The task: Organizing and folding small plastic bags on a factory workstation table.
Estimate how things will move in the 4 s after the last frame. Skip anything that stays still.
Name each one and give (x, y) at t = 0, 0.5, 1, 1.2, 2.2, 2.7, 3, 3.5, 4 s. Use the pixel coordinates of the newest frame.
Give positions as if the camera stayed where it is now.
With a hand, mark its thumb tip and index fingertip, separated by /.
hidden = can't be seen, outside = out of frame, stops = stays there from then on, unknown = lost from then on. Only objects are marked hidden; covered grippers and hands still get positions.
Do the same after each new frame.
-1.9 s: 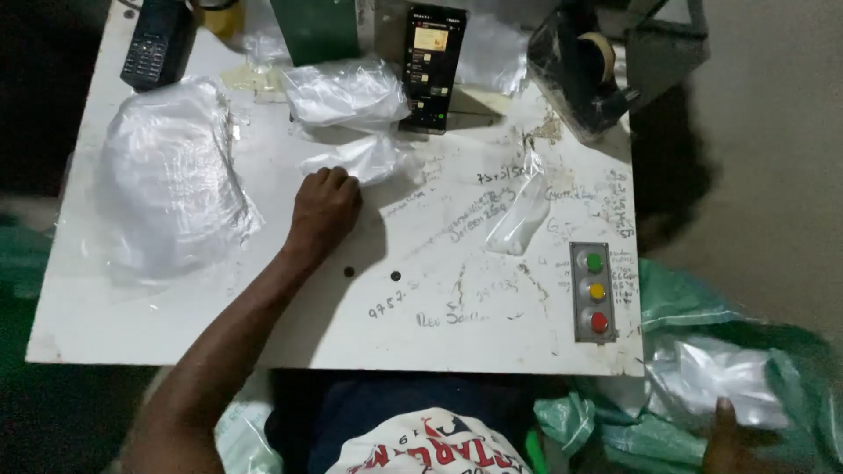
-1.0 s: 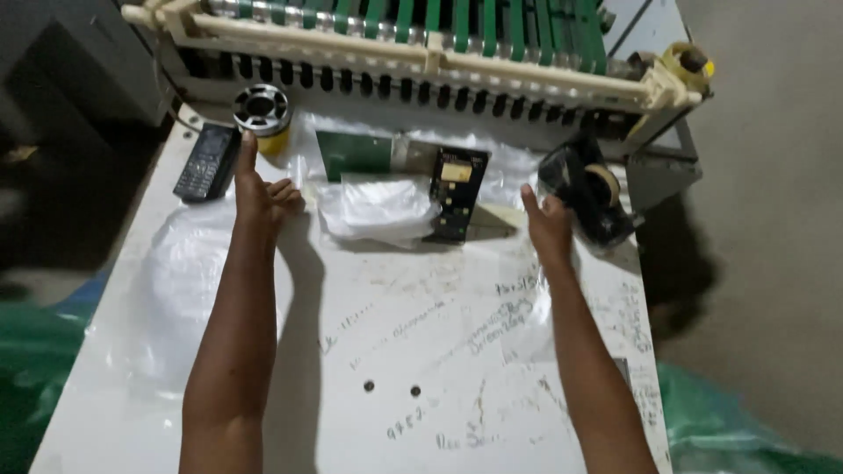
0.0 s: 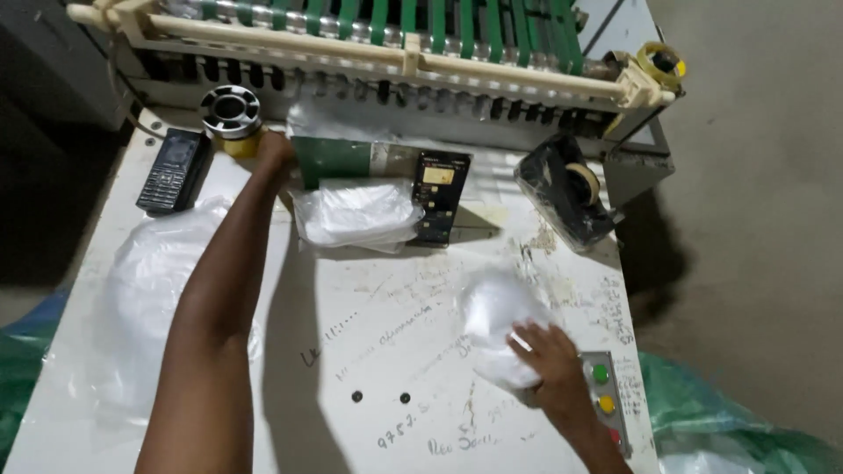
stack of small clear bags: (329, 129) (246, 231) (426, 410) (432, 399) (401, 360) (417, 404) (446, 399) (461, 393) (460, 407)
stack of small clear bags: (504, 325) (514, 362) (516, 371) stops
left hand: (299, 150)/(297, 151) (237, 263)/(243, 246) (366, 368)/(365, 396) (437, 385)/(428, 377) (348, 373)/(326, 353) (392, 407)/(389, 376) (212, 332)/(190, 335) (185, 356)/(156, 345) (108, 398)/(98, 398)
right hand: (505, 379)/(509, 337) (499, 421)/(506, 348) (434, 417)/(428, 395) (428, 393)/(433, 383) (411, 383)/(410, 360) (418, 424)/(416, 389) (443, 411)/(455, 380) (461, 396)/(467, 379) (460, 421)/(461, 391)

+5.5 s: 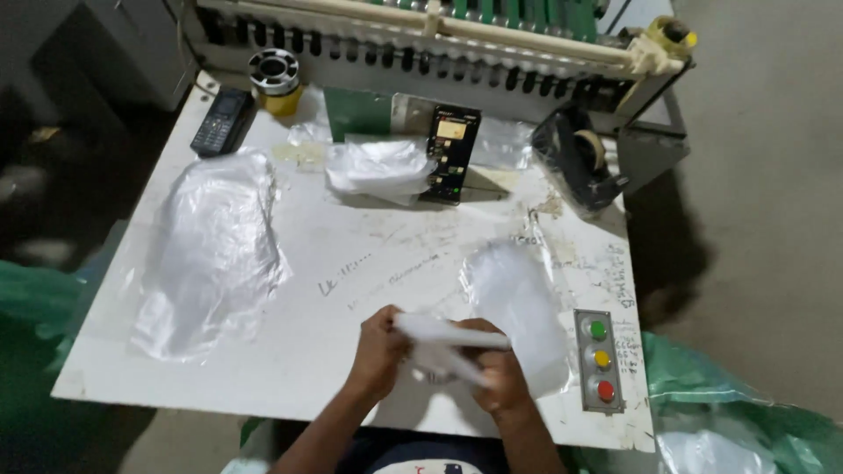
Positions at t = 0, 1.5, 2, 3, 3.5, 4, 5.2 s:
stack of small clear bags: (445, 342) (394, 305) (372, 300) stops
stack of small clear bags: (516, 312) (516, 312) (515, 312) (486, 322) (467, 322) (467, 344) (499, 375)
single clear wrapper bag: (435, 355) (398, 303) (375, 298) stops
left hand: (407, 344)/(406, 333) (394, 332)/(387, 298) (472, 337)/(455, 318) (479, 340)/(478, 334) (449, 316)/(443, 297) (461, 336)/(461, 328) (189, 317)/(164, 319)
right hand: (451, 359)/(455, 327) (426, 338)/(392, 308) (529, 282)/(563, 275) (512, 350)/(497, 329) (459, 363)/(458, 322) (465, 356)/(480, 311) (500, 380)/(502, 359)

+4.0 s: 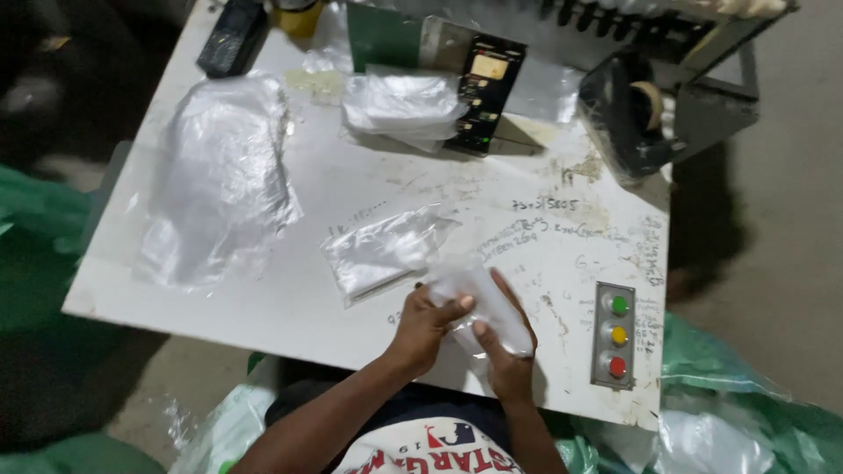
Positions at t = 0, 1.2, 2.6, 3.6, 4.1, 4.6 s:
stack of small clear bags: (479, 309) (507, 343) (559, 348) (511, 286) (483, 308) (484, 304)
single clear wrapper bag: hidden hidden (516, 307) (506, 281) (479, 306) (484, 304)
left hand: (475, 301)/(474, 293) (195, 251)/(168, 250) (492, 317)/(480, 312) (548, 337)/(544, 333) (500, 311)/(503, 283) (504, 338)/(503, 336)
right hand: (476, 321)/(497, 276) (508, 347)/(513, 326) (537, 352)/(548, 326) (533, 309)/(532, 309) (528, 315)/(518, 320) (588, 336)/(579, 285)

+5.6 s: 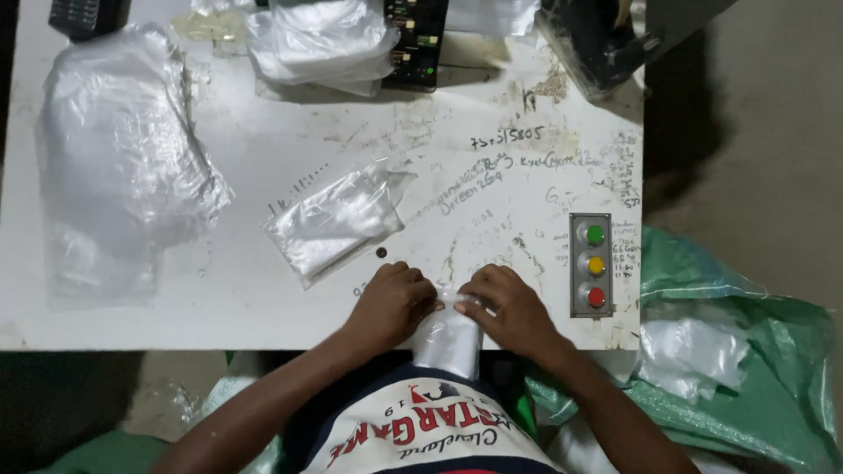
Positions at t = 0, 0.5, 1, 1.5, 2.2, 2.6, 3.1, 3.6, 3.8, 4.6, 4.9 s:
stack of small clear bags: (336, 222) (336, 222) (336, 222) (336, 222) (423, 244) (398, 297) (391, 331) (382, 327) (337, 258) (386, 245) (399, 239)
stack of small clear bags: (448, 332) (422, 290) (419, 247) (427, 238) (512, 203) stops
single clear wrapper bag: (340, 220) (340, 220) (340, 220) (340, 220) (423, 241) (399, 287) (391, 328) (382, 327) (337, 258) (386, 245) (399, 239)
single clear wrapper bag: (448, 329) (422, 290) (419, 247) (427, 238) (512, 203) stops
left hand: (436, 305)/(430, 302) (424, 274)/(420, 277) (430, 270)/(424, 260) (454, 260)/(453, 260) (383, 259)/(391, 251) (362, 280)/(365, 259) (382, 304)/(378, 298) (375, 303)/(358, 319) (322, 280)/(321, 270) (410, 264)/(413, 263) (406, 259)/(407, 259)
right hand: (459, 302)/(461, 295) (581, 170)/(572, 157) (666, 26)/(669, 43) (462, 246)/(468, 259) (446, 284)/(471, 220) (428, 268)/(429, 257) (396, 302)/(403, 295) (461, 282)/(441, 268) (681, 19)/(657, 36) (510, 186)/(505, 184) (425, 263)/(434, 269)

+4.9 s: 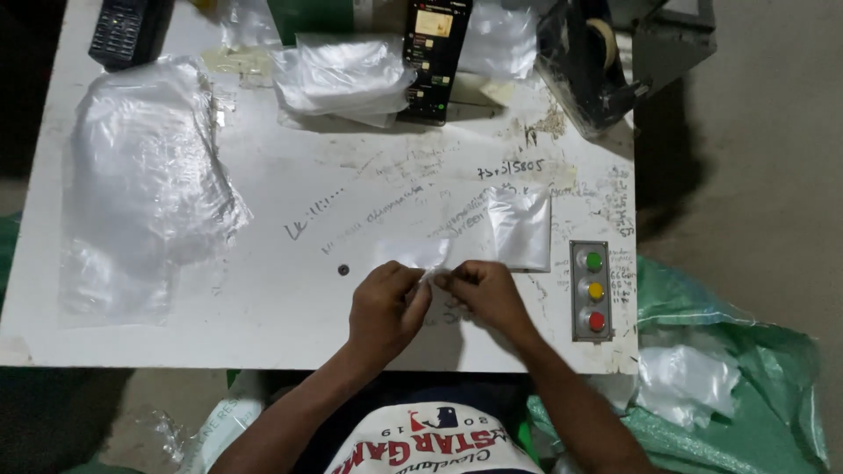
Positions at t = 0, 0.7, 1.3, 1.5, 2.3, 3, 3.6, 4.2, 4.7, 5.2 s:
stack of small clear bags: (414, 261) (460, 281) (521, 230) (681, 316) hidden hidden hidden hidden hidden hidden
stack of small clear bags: (518, 229) (518, 229) (516, 236) (669, 321) hidden hidden hidden hidden hidden hidden
single clear wrapper bag: (414, 261) (460, 281) (521, 230) (680, 316) hidden hidden hidden hidden hidden hidden
single clear wrapper bag: (518, 229) (518, 229) (516, 236) (669, 321) hidden hidden hidden hidden hidden hidden
stack of small clear bags: hidden hidden outside outside outside outside (252, 111) (415, 317) (396, 244) (371, 250)
stack of small clear bags: hidden hidden (497, 33) (497, 33) (497, 33) (444, 1) (521, 155) stops
left hand: (425, 280)/(425, 280) (459, 290)/(450, 293) (441, 296)/(438, 264) (430, 288)/(428, 257) (339, 95)/(328, 44) (281, 53)/(271, 22) (260, 138)/(234, 111) (419, 274)/(410, 273) (380, 285)/(383, 275) (341, 232)/(322, 212)
right hand: (439, 284)/(446, 291) (461, 279)/(470, 286) (513, 252)/(542, 232) (655, 373)/(651, 332) (538, 193)/(550, 178) (462, 33)/(492, 36) (505, 232)/(510, 167) (425, 274)/(425, 276) (432, 290)/(434, 271) (392, 282)/(385, 244)

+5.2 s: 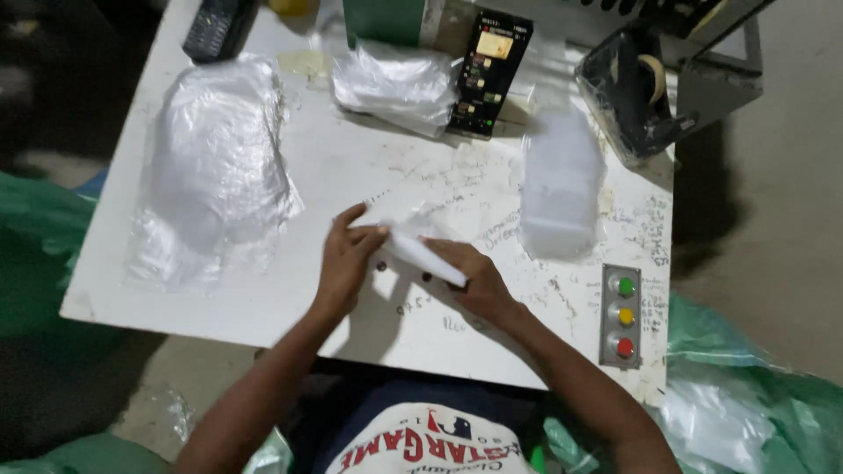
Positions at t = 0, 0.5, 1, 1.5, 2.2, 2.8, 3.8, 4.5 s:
stack of small clear bags: (419, 246) (437, 297) (463, 303) (594, 291) (522, 293) (488, 294) (498, 231) (416, 265)
single clear wrapper bag: hidden hidden (211, 249) (467, 267) (475, 274) (473, 279) (481, 225) (417, 265)
left hand: (390, 229)/(370, 211) (421, 284)/(419, 273) (168, 241)/(163, 244) (435, 255)/(441, 273) (443, 269)/(435, 266) (459, 270)/(451, 257) (506, 273)/(508, 269) (417, 299)/(421, 261)
right hand: (428, 283)/(425, 246) (447, 304)/(451, 281) (470, 308)/(474, 276) (595, 312)/(605, 277) (512, 302)/(515, 270) (487, 323)/(493, 264) (494, 258)/(494, 244) (482, 241)/(473, 224)

